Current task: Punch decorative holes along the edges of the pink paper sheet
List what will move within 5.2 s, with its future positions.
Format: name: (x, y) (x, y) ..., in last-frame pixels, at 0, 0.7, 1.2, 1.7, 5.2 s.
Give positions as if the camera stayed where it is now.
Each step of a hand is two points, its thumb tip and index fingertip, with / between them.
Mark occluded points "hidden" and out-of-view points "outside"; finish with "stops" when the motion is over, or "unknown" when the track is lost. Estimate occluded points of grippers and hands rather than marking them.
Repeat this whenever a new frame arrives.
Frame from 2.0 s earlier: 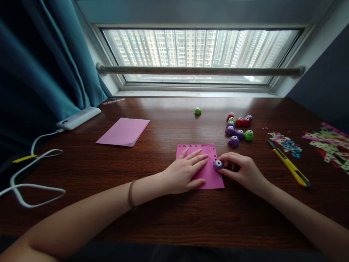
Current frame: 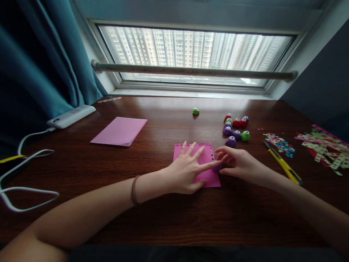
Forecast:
pink paper sheet with punched holes: (196, 164) (196, 165) (197, 165) (197, 165) (203, 145)
purple craft punch: (217, 167) (217, 167) (218, 167) (216, 167) (242, 144)
left hand: (205, 180)/(222, 163) (206, 181)/(223, 162) (208, 181)/(222, 163) (210, 181)/(214, 168) (209, 253)/(232, 238)
right hand: (221, 169)/(215, 156) (217, 169)/(214, 154) (214, 138)/(210, 136) (206, 139)/(206, 134) (242, 146)/(242, 141)

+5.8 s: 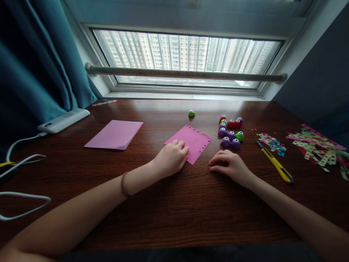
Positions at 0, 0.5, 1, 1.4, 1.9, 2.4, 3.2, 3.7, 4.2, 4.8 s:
pink paper sheet with punched holes: (189, 143) (185, 156) stops
green craft punch: (191, 114) (191, 114) (191, 114) (191, 114) (191, 114) (191, 114) (191, 114) (191, 114) (191, 114) (212, 153)
left hand: (188, 155)/(188, 153) (194, 167)/(190, 162) (198, 167)/(194, 157) (193, 163)/(193, 156) (193, 163)/(194, 158) (194, 164)/(195, 158) (195, 165)/(197, 158) (195, 165)/(197, 154) (201, 173)/(196, 145) (200, 172)/(196, 147)
right hand: (211, 169)/(211, 167) (210, 168)/(211, 167) (215, 160)/(217, 163) (210, 167)/(212, 169) (211, 168)/(213, 168) (222, 155)/(222, 156) (273, 129)/(273, 126) (219, 129)/(217, 126) (191, 117)/(188, 112) (214, 158)/(212, 151)

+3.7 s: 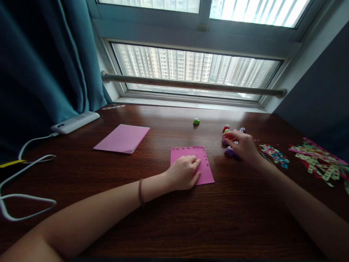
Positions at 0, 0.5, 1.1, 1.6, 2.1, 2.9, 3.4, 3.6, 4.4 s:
green craft punch: (196, 122) (197, 123) (218, 161) (215, 166) (215, 164) (212, 169) (210, 169) stops
left hand: (201, 173)/(202, 162) (206, 181)/(201, 153) stops
right hand: (225, 138)/(223, 135) (196, 125)/(194, 120) (220, 167)/(218, 160) (218, 169)/(214, 162) (217, 169)/(214, 161) (215, 174)/(212, 163) (214, 174)/(211, 162) (216, 174)/(212, 162) (214, 179)/(212, 175)

